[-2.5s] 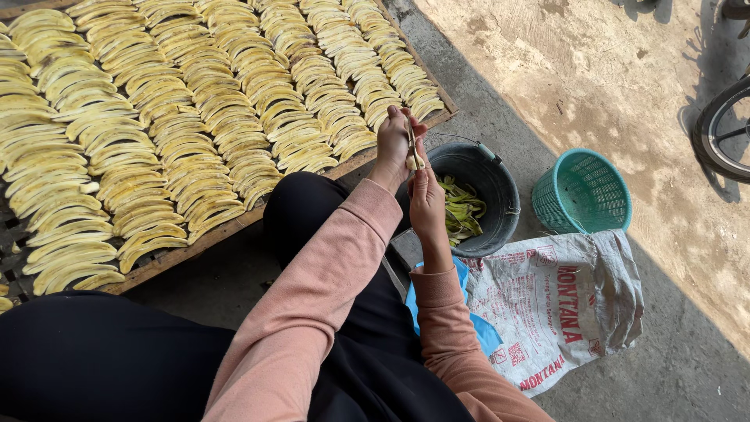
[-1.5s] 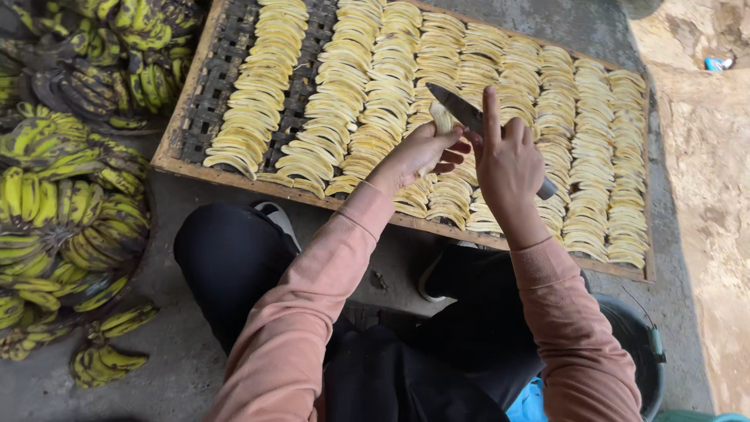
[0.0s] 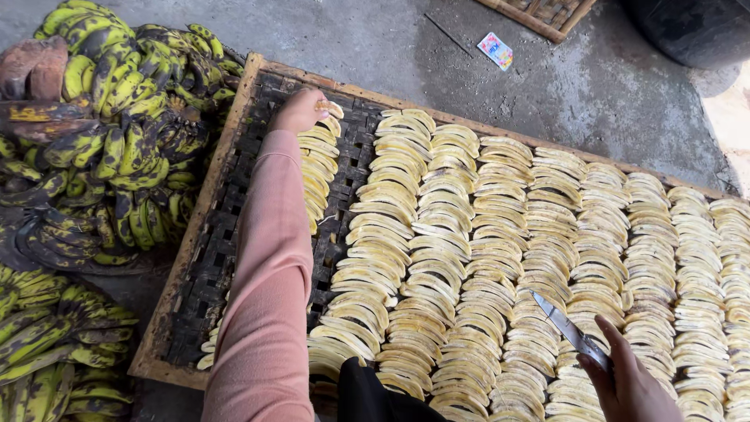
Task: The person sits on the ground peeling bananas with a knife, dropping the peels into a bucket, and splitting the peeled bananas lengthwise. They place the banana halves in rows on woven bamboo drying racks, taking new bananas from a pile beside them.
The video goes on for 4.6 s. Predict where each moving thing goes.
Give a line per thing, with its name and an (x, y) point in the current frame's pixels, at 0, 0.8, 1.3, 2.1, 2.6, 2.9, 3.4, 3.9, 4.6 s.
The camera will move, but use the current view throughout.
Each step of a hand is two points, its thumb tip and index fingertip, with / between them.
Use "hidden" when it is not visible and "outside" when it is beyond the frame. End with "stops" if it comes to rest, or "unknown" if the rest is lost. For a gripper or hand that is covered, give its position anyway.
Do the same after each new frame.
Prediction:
kitchen knife: (574, 334) (565, 336) (563, 337) (581, 322) (537, 340) (549, 352) (591, 405) outside outside
peeled split banana: (332, 111) (339, 108) (323, 109) (317, 102) stops
left hand: (330, 113)/(325, 100) (329, 98)/(327, 95) (325, 102)/(328, 87) outside outside outside outside outside outside
right hand: (582, 359)/(604, 318) (573, 358)/(595, 319) (572, 359)/(593, 322) (565, 316)/(569, 300) (528, 318)/(525, 319) (577, 340)/(575, 345) (625, 376)/(627, 374) outside outside

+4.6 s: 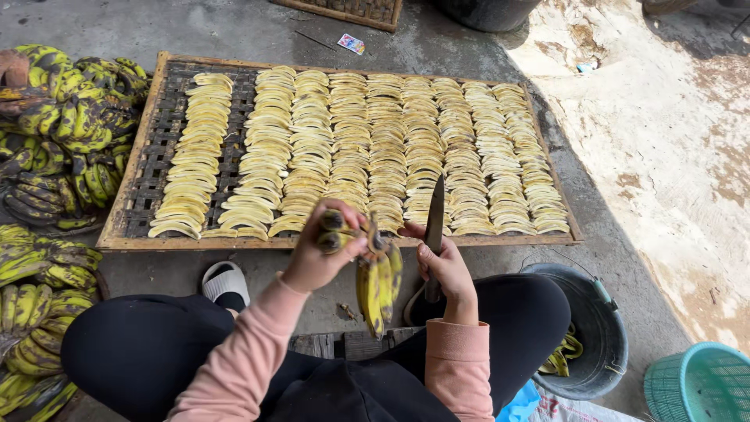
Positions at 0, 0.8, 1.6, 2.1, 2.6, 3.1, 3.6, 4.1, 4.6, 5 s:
kitchen knife: (434, 234) (388, 273) (729, 414) (545, 418) (589, 394) (541, 386) (543, 362) (588, 315) (590, 312) (616, 319)
small banana bunch: (369, 267) (367, 321) (604, 298) (507, 361) (531, 358) stops
single banana: hidden (307, 239) (463, 197) (594, 275) (558, 352) (542, 331) (545, 317) (560, 323) (569, 317) (572, 324)
single banana: hidden (295, 235) (440, 191) (577, 263) (560, 366) hidden hidden hidden hidden hidden
left hand: (367, 240)/(353, 222) (324, 235)/(300, 238) (462, 209)/(469, 192) (596, 290)/(589, 280) (555, 376)/(559, 355) (571, 321)/(564, 320) (556, 327)/(560, 307) (565, 322)/(575, 318) (568, 314)/(582, 309) (573, 322)/(590, 318)
right hand: (420, 247)/(411, 227) (371, 300)/(378, 295) (633, 351)/(655, 355) (523, 382)/(525, 388) (564, 368)/(567, 370) (519, 364)/(522, 377) (522, 365)/(534, 380) (580, 331)/(593, 325) (584, 330)/(599, 322) (616, 329)/(587, 324)

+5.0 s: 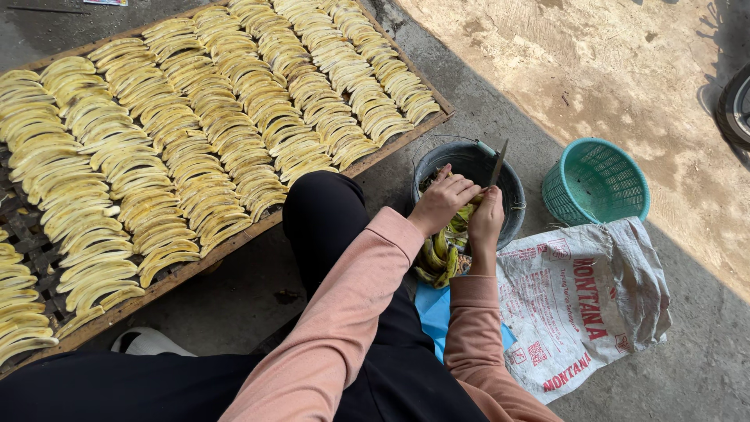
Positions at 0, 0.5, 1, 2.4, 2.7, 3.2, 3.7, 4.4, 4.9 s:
kitchen knife: (496, 173) (497, 165) (525, 175) (489, 149) (509, 159) (487, 175) (415, 193) (418, 187) (328, 149)
single banana: (466, 197) (439, 154) (419, 142) (456, 167) (437, 163) (451, 176) (409, 169) (416, 169) (346, 116)
left hand: (466, 195)/(478, 185) (444, 149)/(442, 132) (418, 142)/(421, 130) (462, 170)/(463, 165) (439, 157)/(443, 151) (433, 153)/(435, 152) (390, 141)/(406, 139) (399, 140)/(414, 142) (324, 86)/(341, 76)
right hand: (498, 183)/(477, 190) (481, 169)/(496, 158) (502, 168)/(501, 172) (467, 159)/(466, 158) (485, 162)/(482, 165) (464, 181)/(462, 171) (427, 207)/(425, 182) (425, 191)/(425, 166) (360, 127)/(354, 89)

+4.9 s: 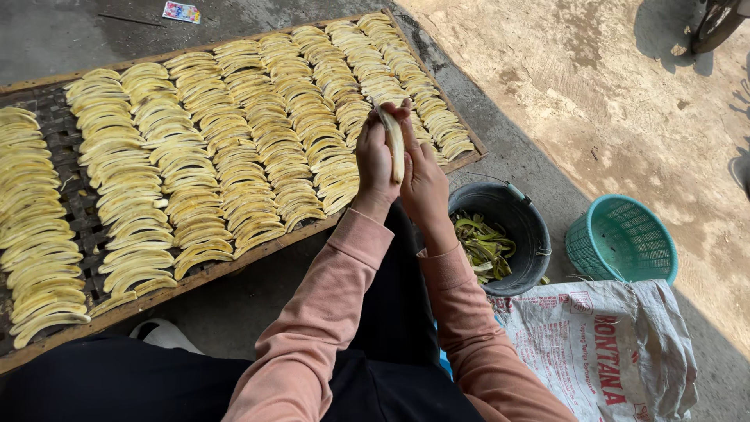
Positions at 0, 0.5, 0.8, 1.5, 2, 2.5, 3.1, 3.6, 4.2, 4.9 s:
kitchen knife: (372, 171) (279, 117) (297, 127) (274, 152) (282, 152) (285, 159) (281, 164) (287, 160) (612, 298) (547, 317)
single banana: (393, 143) (214, 164) (90, 214) (92, 285) (75, 299) (93, 268) (79, 251) (101, 249) (109, 273) (109, 273)
left hand: (376, 115)/(393, 107) (236, 150)/(243, 142) (118, 221)/(97, 205) (103, 279)/(77, 285) (89, 288)/(84, 279) (109, 279)/(103, 270) (85, 227)/(84, 238) (88, 232)/(94, 225) (378, 113)/(380, 100) (503, 283)/(509, 271)
right hand: (406, 154)/(407, 119) (280, 131)/(265, 84) (311, 140)/(304, 105) (290, 161)/(281, 130) (295, 161)/(287, 130) (298, 167)/(290, 136) (296, 172)/(286, 140) (301, 168)/(291, 134) (600, 283)/(600, 272) (540, 308)/(545, 298)

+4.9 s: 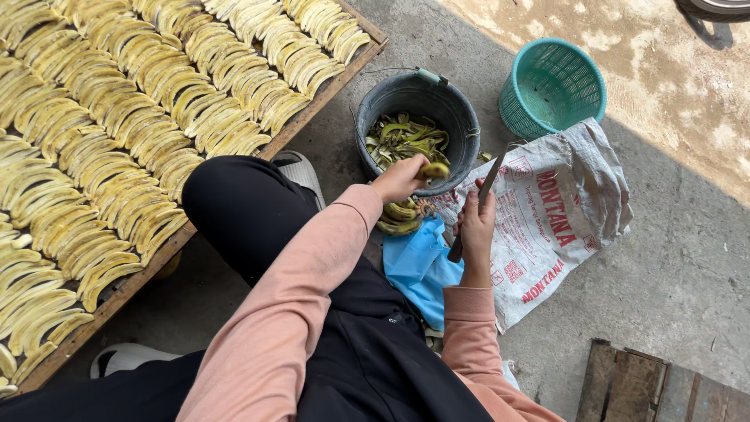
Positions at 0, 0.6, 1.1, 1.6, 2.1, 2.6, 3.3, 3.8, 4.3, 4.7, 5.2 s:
kitchen knife: (480, 199) (400, 140) (457, 79) (426, 92) (408, 77) (451, 89) (356, 135) (347, 129) (233, 110) (75, 84) (120, 91)
single banana: (432, 171) (404, 160) (416, 135) (398, 103) (385, 112) (390, 121) (352, 108) (343, 106) (292, 87) (59, 97) outside
left hand: (435, 180)/(437, 166) (406, 126)/(411, 130) (419, 131)/(420, 145) (397, 107)/(398, 99) (374, 108)/(388, 108) (376, 98)/(382, 95) (328, 80)/(339, 73) (318, 77)/(330, 74) (271, 62)/(276, 48) (25, 68)/(58, 47) outside
right hand: (472, 193)/(476, 180) (407, 159)/(423, 130) (461, 90)/(464, 95) (406, 101)/(404, 96) (397, 97)/(396, 102) (433, 99)/(429, 103) (369, 154)/(365, 123) (363, 147)/(358, 117) (311, 108)/(290, 64) (100, 104)/(23, 41) (148, 103)/(104, 61)

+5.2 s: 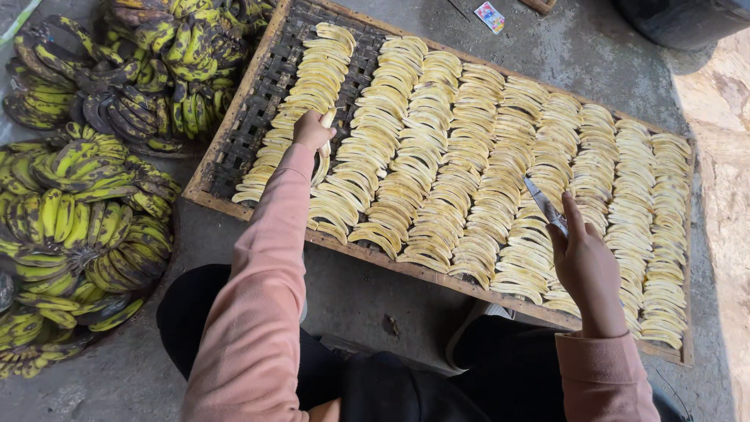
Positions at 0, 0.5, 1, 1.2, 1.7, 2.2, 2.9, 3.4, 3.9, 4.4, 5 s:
kitchen knife: (547, 209) (535, 226) (532, 231) (532, 231) (529, 233) (528, 237) (522, 241) (543, 245) (621, 260) outside outside
single banana: (328, 120) (312, 157) (330, 162) (327, 118) (320, 136) (341, 122) (363, 123) (333, 126) (337, 130) (392, 173) hidden
left hand: (337, 128)/(327, 117) (312, 156)/(316, 152) (327, 162)/(333, 160) (330, 129)/(323, 117) (320, 150)/(308, 135) (338, 128)/(336, 117) (368, 130)/(367, 118) (344, 128)/(333, 109) (331, 127)/(324, 113) (667, 256)/(668, 216) outside
right hand: (549, 230)/(569, 194) (542, 246)/(551, 215) (538, 250)/(548, 220) (539, 251)/(549, 222) (536, 253)/(546, 224) (535, 255)/(544, 227) (531, 257)/(538, 229) (548, 263)/(558, 236) (627, 283)/(648, 253) outside outside

